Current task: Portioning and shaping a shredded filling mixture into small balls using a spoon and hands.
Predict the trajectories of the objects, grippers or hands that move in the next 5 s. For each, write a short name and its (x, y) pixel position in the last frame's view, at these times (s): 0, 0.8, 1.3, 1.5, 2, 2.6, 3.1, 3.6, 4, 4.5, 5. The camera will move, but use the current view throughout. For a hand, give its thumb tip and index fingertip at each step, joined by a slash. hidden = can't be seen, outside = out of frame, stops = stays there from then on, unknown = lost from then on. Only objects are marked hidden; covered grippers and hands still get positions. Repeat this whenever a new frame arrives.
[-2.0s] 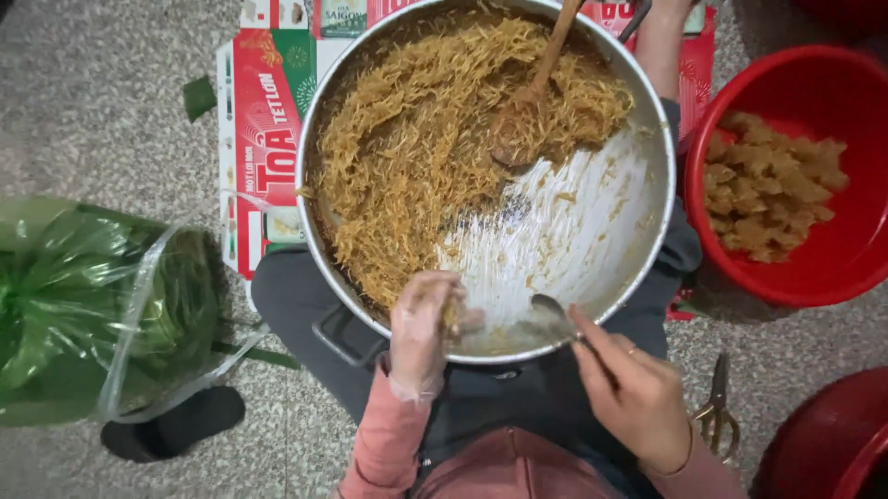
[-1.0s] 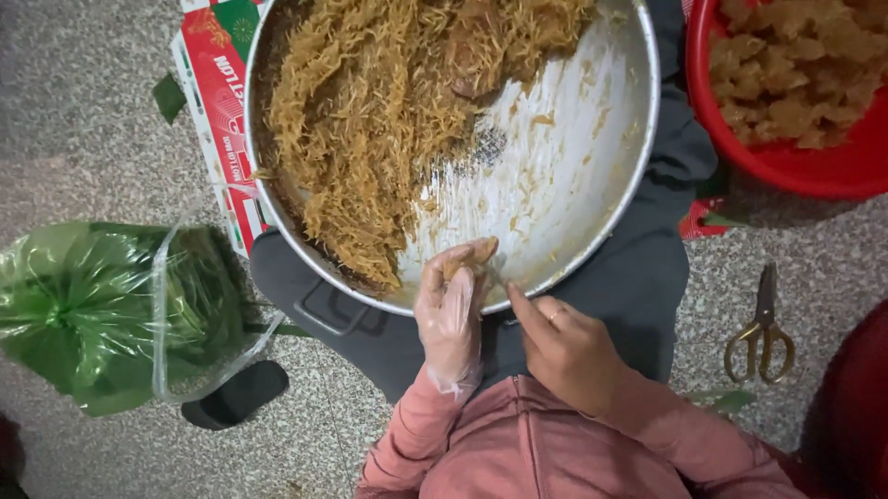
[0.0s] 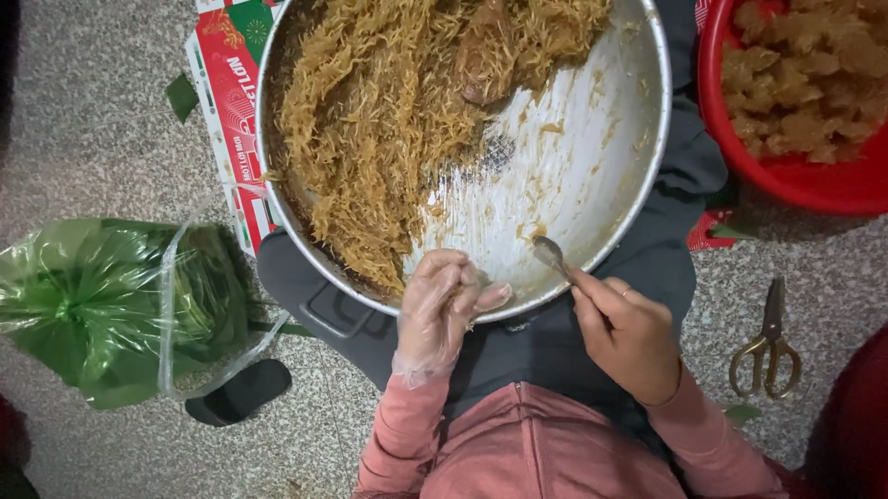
small metal spoon: (558, 261) (528, 216) (510, 190) (473, 137) (467, 194) (496, 177) (478, 234) (522, 285) (540, 289) (544, 288) (578, 286)
ball of shredded filling: (510, 248) (665, 144) hidden hidden hidden hidden hidden hidden hidden hidden hidden
ball of shredded filling: hidden hidden hidden hidden (445, 201) (475, 186) (453, 239) (410, 292) (434, 265) (433, 282) hidden
left hand: (447, 267)/(457, 255) (643, 165)/(649, 115) (364, 248)/(363, 217) (371, 275)/(360, 243) (371, 270)/(354, 242) (371, 267)/(352, 241) (411, 264)/(382, 228) (400, 268)/(415, 283) (411, 259)/(437, 224) (422, 237)/(435, 284) (694, 122)/(689, 43)
right hand: (579, 290)/(568, 272) (579, 292)/(575, 270) (555, 236)/(527, 200) (490, 159)/(479, 146) (483, 208)/(470, 186) (529, 194)/(518, 183) (507, 245)/(497, 246) (559, 324)/(532, 282) (565, 322)/(550, 294) (565, 320)/(551, 289) (598, 309)/(591, 291)

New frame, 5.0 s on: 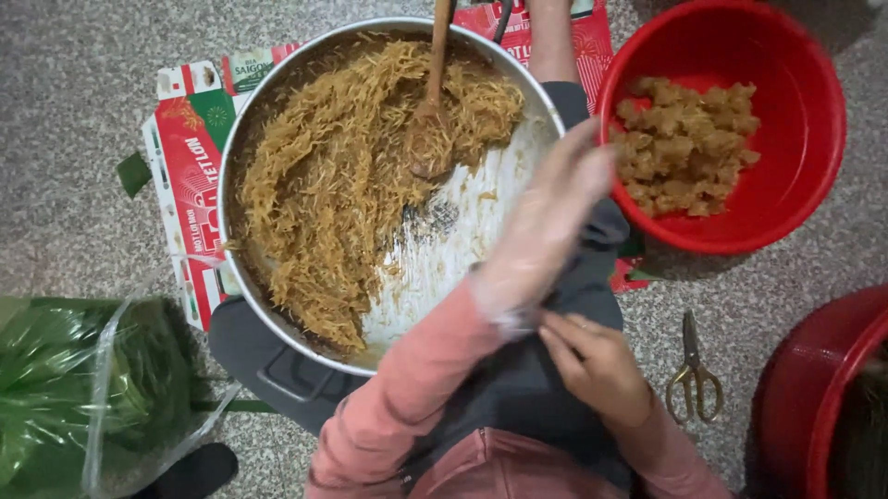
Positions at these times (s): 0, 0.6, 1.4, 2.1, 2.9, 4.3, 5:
small metal spoon: (529, 320) (467, 296) (404, 271) (408, 316) (495, 325) (541, 297) (450, 227)
ball of shredded filling: hidden hidden (388, 274) (389, 322) (375, 334) hidden hidden
left hand: (594, 176)/(587, 124) (304, 333)/(298, 298) (292, 343)/(290, 307) (300, 344)/(290, 306) (353, 294)/(368, 344) (523, 204)/(527, 144) (313, 317)/(303, 290)
right hand: (547, 339)/(540, 324) (410, 220)/(404, 212) (433, 270)/(407, 251) (434, 321)/(421, 320) (523, 357)/(504, 324) (562, 330)/(551, 297) (462, 230)/(478, 231)

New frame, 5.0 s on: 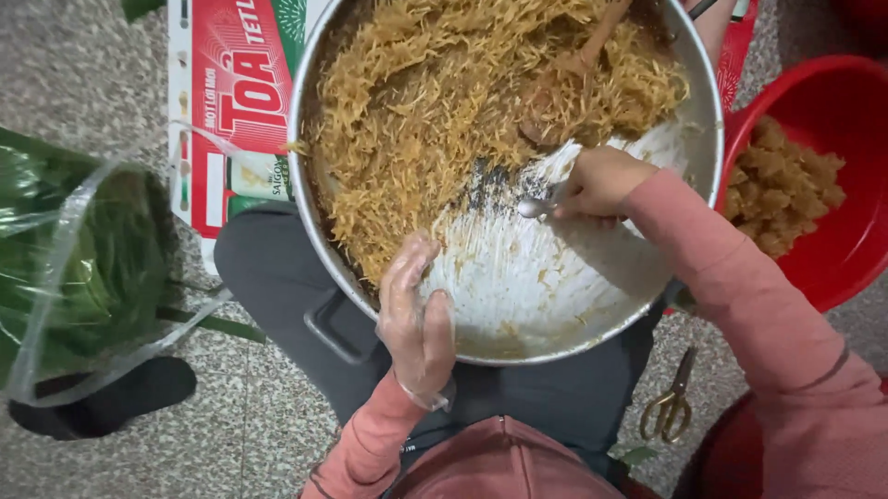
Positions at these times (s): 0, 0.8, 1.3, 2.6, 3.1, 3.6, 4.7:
small metal spoon: (545, 207) (534, 141) (547, 142) (521, 149) (512, 291) (561, 344) (548, 357)
ball of shredded filling: hidden hidden hidden hidden (484, 290) (480, 301) (463, 324)
left hand: (440, 291)/(427, 251) (440, 297)/(426, 259) (440, 290)/(423, 259) (453, 297)/(471, 342) (499, 299)/(493, 262) (473, 288)/(490, 263) (456, 285)/(461, 335)
right hand: (559, 214)/(578, 222) (559, 176)/(536, 149) (567, 175)/(547, 148) (544, 179)/(525, 152) (556, 313)/(527, 293) (582, 382)/(573, 345) (568, 389)/(563, 357)

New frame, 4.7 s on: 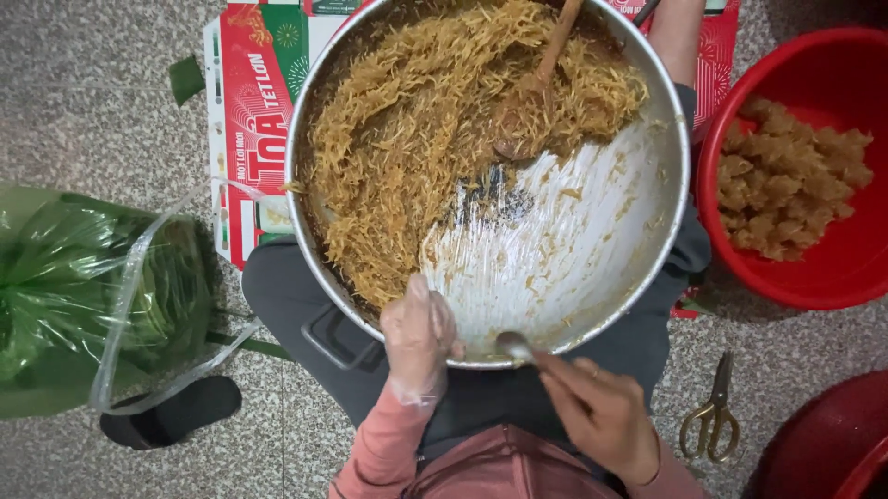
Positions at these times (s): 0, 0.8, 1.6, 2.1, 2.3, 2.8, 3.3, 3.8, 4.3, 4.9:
small metal spoon: (524, 352) (559, 338) (582, 322) (442, 196) (438, 201) (426, 251) (454, 182) (444, 304) (513, 308) (537, 338)
ball of shredded filling: (434, 323) (445, 301) hidden hidden hidden hidden hidden hidden hidden hidden
ball of shredded filling: hidden hidden hidden hidden hidden hidden hidden (426, 306) (431, 316) (449, 282)
left hand: (424, 288)/(434, 333) (436, 269)/(453, 274) (570, 228)/(542, 168) (354, 313)/(348, 278) (345, 311)/(340, 277) (339, 310)/(338, 276) (338, 313)/(339, 275) (348, 309)/(342, 274) (440, 313)/(448, 290) (444, 285)/(456, 258)
right hand: (548, 383)/(537, 350) (575, 367)/(568, 337) (598, 356)/(590, 323) (465, 209)/(455, 201) (460, 217)/(449, 203) (460, 270)/(439, 252) (480, 211)/(457, 184) (472, 315)/(460, 304) (542, 351)/(521, 311) (556, 372)/(547, 341)

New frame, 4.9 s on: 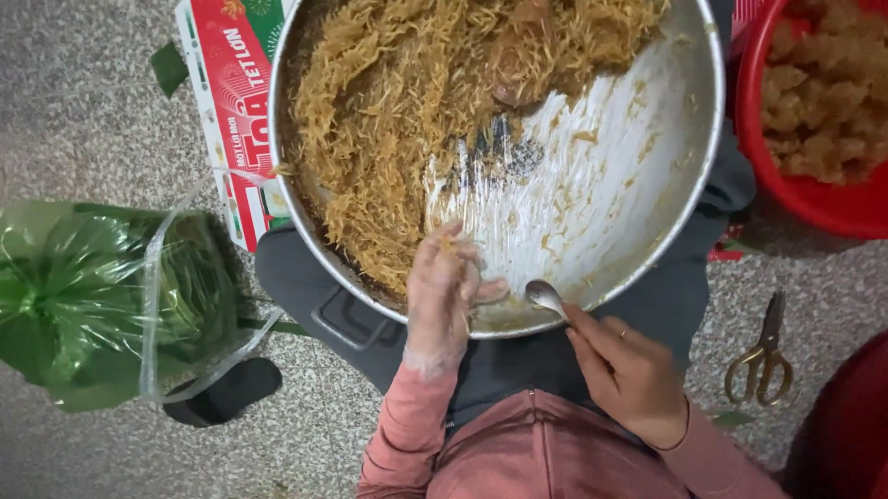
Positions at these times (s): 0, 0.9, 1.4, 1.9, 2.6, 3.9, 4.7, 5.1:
small metal spoon: (554, 302) (560, 295) (561, 297) (562, 288) (480, 185) hidden (458, 218) (486, 294)
ball of shredded filling: (451, 248) (460, 284) (461, 279) (528, 223) hidden hidden hidden hidden
ball of shredded filling: hidden hidden hidden hidden hidden hidden (443, 223) (460, 292)
left hand: (444, 252)/(458, 221) (438, 240)/(455, 284) (432, 237)/(463, 272) (516, 220)/(534, 197) (321, 245)/(341, 211) (334, 278)/(325, 242) (339, 282)/(333, 248) (474, 285)/(477, 261)
right hand: (576, 337)/(564, 305) (581, 331)/(571, 295) (581, 331)/(573, 297) (582, 324)/(574, 292) (517, 207)/(491, 187) (469, 157)/(461, 135) (486, 237)/(490, 237) (510, 307)/(500, 302)

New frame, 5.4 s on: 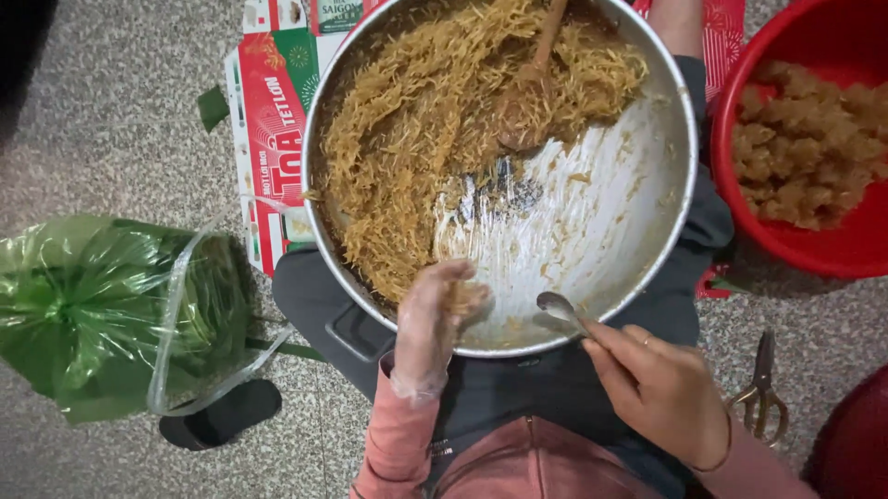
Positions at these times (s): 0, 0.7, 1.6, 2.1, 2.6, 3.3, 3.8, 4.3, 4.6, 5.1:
small metal spoon: (568, 313) (581, 312) (581, 312) (583, 313) (584, 314) (582, 312) (595, 307) (519, 197) (488, 154) hidden
ball of shredded filling: (462, 297) (485, 270) (467, 289) (470, 292) (479, 279) (477, 266) hidden hidden hidden hidden
left hand: (444, 282)/(460, 269) (464, 272)/(483, 245) (436, 256)/(470, 277) (482, 270)/(482, 259) (469, 267)/(487, 244) (461, 257)/(488, 246) (664, 211)/(633, 138) (418, 283)/(401, 252) (411, 285)/(396, 257) (405, 283)/(390, 260)
right hand: (594, 348)/(584, 321) (600, 344)/(598, 321) (598, 343)/(594, 319) (600, 344)/(594, 319) (601, 348)/(596, 323) (600, 347)/(596, 323) (609, 340)/(605, 313) (504, 156)/(504, 159) (500, 171)/(496, 164) (516, 160)/(506, 140)

